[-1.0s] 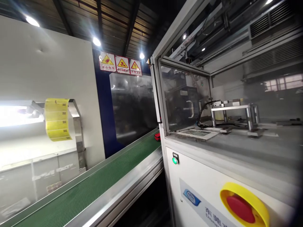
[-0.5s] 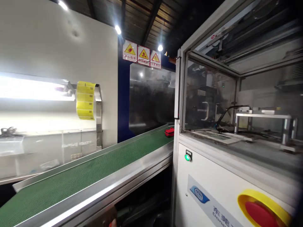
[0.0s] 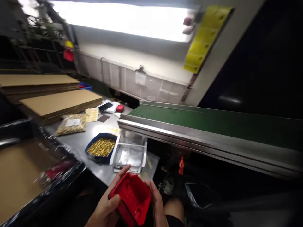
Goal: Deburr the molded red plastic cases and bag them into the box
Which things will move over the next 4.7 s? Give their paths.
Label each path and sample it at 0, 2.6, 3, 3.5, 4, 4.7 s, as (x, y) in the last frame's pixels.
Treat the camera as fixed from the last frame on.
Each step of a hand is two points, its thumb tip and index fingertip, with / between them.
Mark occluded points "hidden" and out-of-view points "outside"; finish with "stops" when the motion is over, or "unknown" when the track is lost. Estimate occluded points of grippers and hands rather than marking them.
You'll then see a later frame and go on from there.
red and black plastic case: (132, 198) (104, 210) (108, 209) (101, 216) (101, 213) (98, 221)

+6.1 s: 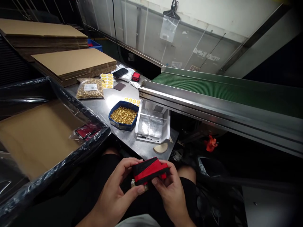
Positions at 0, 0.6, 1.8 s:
red and black plastic case: (150, 172) (148, 173) (147, 178)
right hand: (153, 178)/(161, 163) (157, 180)/(161, 166) (151, 188)/(161, 169)

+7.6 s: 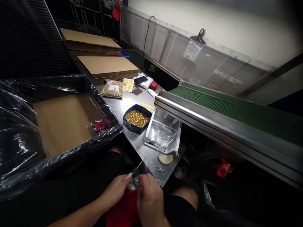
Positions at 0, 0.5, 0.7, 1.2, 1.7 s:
red and black plastic case: (124, 210) (118, 218) (119, 223) (128, 209) (136, 203)
small clear plastic bag: (138, 175) (139, 192) (135, 197) (132, 195) (138, 204)
left hand: (133, 176)/(133, 186) (126, 188)/(125, 199) (126, 192)/(124, 203) (125, 190)/(122, 197) (131, 187)/(120, 206)
right hand: (144, 183)/(139, 183) (144, 206)/(142, 209) (145, 218)/(144, 226) (145, 201)/(142, 206) (152, 198)/(150, 205)

